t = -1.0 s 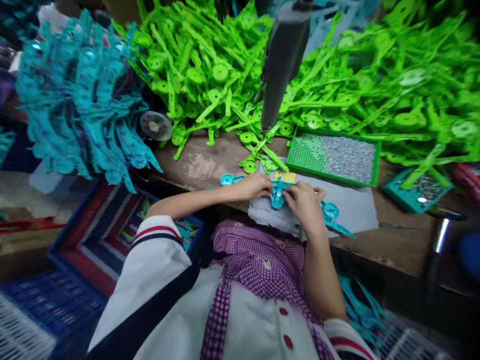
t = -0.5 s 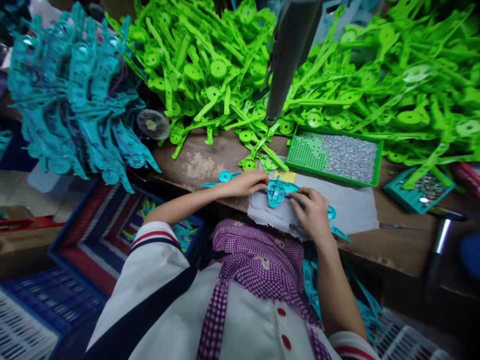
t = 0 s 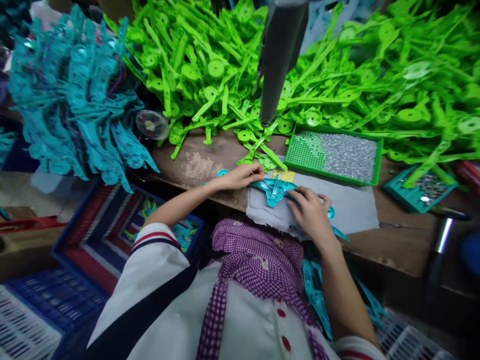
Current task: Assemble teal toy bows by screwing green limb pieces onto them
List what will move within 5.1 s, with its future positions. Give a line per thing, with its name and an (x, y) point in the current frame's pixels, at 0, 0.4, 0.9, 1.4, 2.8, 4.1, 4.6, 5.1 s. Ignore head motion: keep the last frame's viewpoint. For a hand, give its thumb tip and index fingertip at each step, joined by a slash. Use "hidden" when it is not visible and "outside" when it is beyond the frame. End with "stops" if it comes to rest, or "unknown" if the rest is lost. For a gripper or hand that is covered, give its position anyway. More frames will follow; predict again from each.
teal toy bow body: (275, 189) (268, 184) (267, 184) (265, 186) (262, 184) stops
left hand: (263, 178)/(261, 179) (250, 174)/(249, 175) (249, 173)/(249, 174) (249, 175)/(248, 176) (238, 167)/(236, 170) (240, 161)/(240, 157) (302, 202)/(299, 199) (285, 198)/(281, 194)
right hand: (291, 201)/(286, 192) (292, 198)/(295, 186) (286, 193)/(287, 196) (274, 196)/(268, 190) (297, 207)/(307, 189) (298, 209)/(292, 201) (299, 215)/(297, 210) (292, 215)/(292, 213)

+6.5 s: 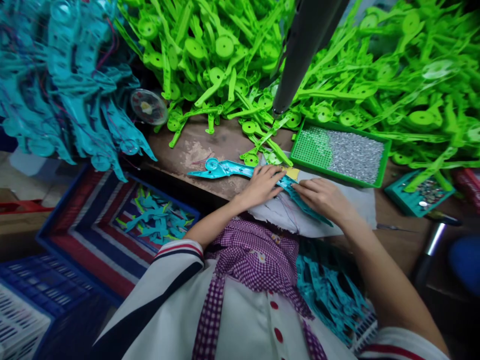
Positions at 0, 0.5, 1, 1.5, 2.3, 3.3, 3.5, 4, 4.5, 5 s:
teal toy bow body: (265, 177) (263, 180) (262, 180) (261, 181) (260, 182) (265, 183) (275, 187) (278, 190) stops
left hand: (281, 188)/(287, 174) (280, 193)/(283, 178) (279, 195)/(277, 181) (278, 195)/(276, 181) (278, 194)/(277, 182) (286, 194)/(285, 183) (303, 195)/(298, 183) (260, 196)/(264, 185) (264, 191)/(261, 188) (221, 174)/(227, 171)
right hand: (297, 195)/(291, 191) (288, 172)/(285, 172) (291, 183)/(286, 180) (285, 187)/(279, 188) (288, 184)/(284, 184) (295, 211)/(291, 192) (313, 211)/(310, 192) (319, 219)/(321, 218) (306, 167)/(306, 166) (302, 182)/(301, 182)

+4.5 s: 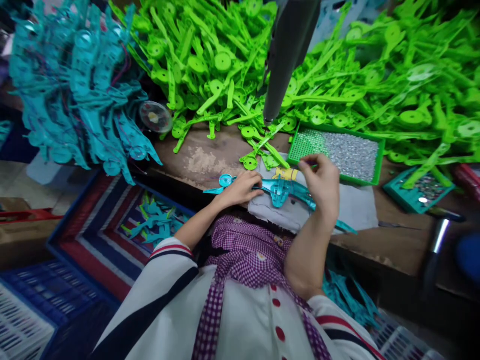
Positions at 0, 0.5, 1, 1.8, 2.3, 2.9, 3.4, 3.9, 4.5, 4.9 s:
teal toy bow body: (280, 190) (280, 192) (278, 192) (270, 182) (288, 200) (297, 200) (306, 204) (303, 202) (292, 202) (292, 202)
green limb piece: (209, 102) (209, 102) (209, 102) (209, 102) (209, 102) (209, 102) (209, 102) (210, 103) (210, 126) (218, 150)
left hand: (264, 192)/(261, 189) (222, 177)/(228, 174) (212, 147)/(213, 148) (200, 145)/(198, 148) (219, 164)/(215, 161) (210, 133)/(208, 131) (205, 167)/(205, 156) (213, 114)/(206, 106) (197, 149)/(194, 154) (195, 171)/(194, 174)
right hand: (302, 166)/(303, 166) (301, 182)/(300, 183) (300, 183)/(301, 183) (313, 197)/(325, 177) (311, 224)/(331, 200) (293, 207)/(301, 191) (301, 210)/(307, 193) (295, 212)/(291, 203) (262, 156)/(257, 146) (256, 146)/(255, 141)

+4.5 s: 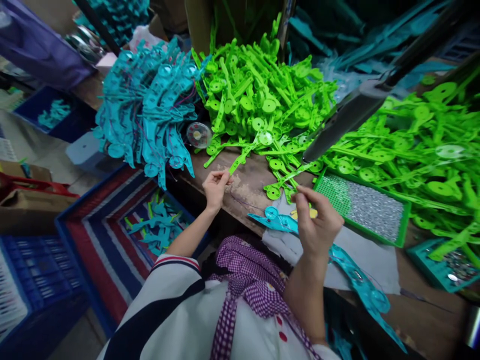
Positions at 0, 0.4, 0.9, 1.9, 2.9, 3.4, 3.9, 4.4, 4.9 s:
green limb piece: (246, 153) (247, 174) (231, 169) hidden (233, 169) stops
green limb piece: hidden hidden hidden (293, 131) (278, 196) (272, 190) (276, 188) (272, 194) (267, 191)
left hand: (230, 171)/(225, 174) (223, 189)/(219, 191) (225, 185)/(221, 177) (294, 139)/(304, 128) (257, 202)/(261, 195) (255, 204)/(253, 201) (255, 189)/(253, 187) (243, 198)/(242, 199) (254, 252)/(256, 248)
right hand: (297, 196)/(295, 186) (289, 183)/(288, 177) (279, 133)/(281, 134) (299, 162)/(299, 158) (293, 210)/(292, 209) (281, 203)/(281, 203) (287, 199)/(286, 198) (284, 206)/(281, 205) (276, 207)/(276, 207)

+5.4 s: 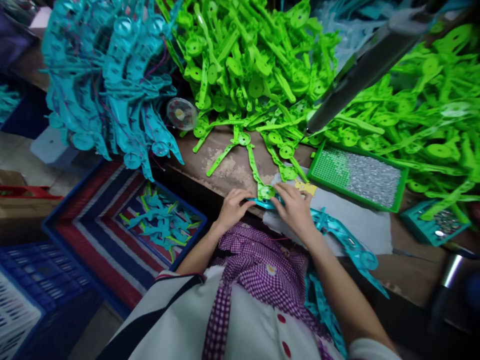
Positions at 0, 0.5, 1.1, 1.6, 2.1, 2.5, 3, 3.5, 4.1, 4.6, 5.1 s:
teal toy bow body: (319, 220) (320, 223) (320, 222) (319, 221) (312, 222) (313, 221) (313, 222) (316, 223) (341, 219) (315, 221) (313, 215)
green limb piece: hidden hidden hidden hidden hidden hidden hidden hidden (421, 240) (406, 240) (388, 232)
left hand: (256, 202)/(255, 199) (249, 199)/(246, 197) (250, 198)/(244, 194) (248, 198)/(244, 195) (246, 198)/(241, 193) (247, 198)/(242, 194) (246, 199)/(243, 195) (247, 198)/(243, 195) (326, 228)/(338, 213) (330, 236)/(343, 228) (327, 229)/(338, 220)
right hand: (272, 198)/(269, 187) (341, 182)/(330, 176) outside/(474, 165) outside (428, 146)/(426, 143) (467, 156)/(454, 154) (478, 103)/(474, 102) (410, 93)/(398, 92) (415, 250)/(398, 245) (396, 248)/(385, 249) (374, 239)/(369, 249)

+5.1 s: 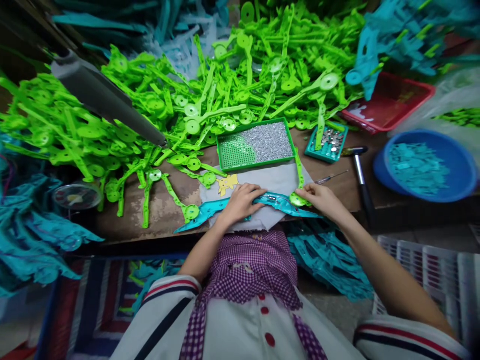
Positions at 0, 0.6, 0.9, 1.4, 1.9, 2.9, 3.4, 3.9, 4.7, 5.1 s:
teal toy bow body: (247, 201) (248, 199) (243, 204) (256, 206) stops
green limb piece: (176, 199) (176, 199) (176, 199) (176, 199) (176, 199) (176, 199) (176, 199) (176, 199) (176, 199) (189, 208)
left hand: (264, 205)/(267, 191) (254, 214)/(253, 195) (209, 229)/(206, 220) (178, 233)/(180, 234) (188, 221)/(196, 213) (178, 206)/(183, 203) (156, 203)/(171, 192) (158, 202)/(170, 193) (173, 205)/(169, 197) (183, 212)/(181, 202)
right hand: (294, 191)/(302, 198) (279, 203)/(273, 194) (241, 210)/(235, 199) (256, 207)/(251, 196) (188, 231)/(185, 205) (181, 205)/(196, 205) (186, 192)/(195, 192) stops

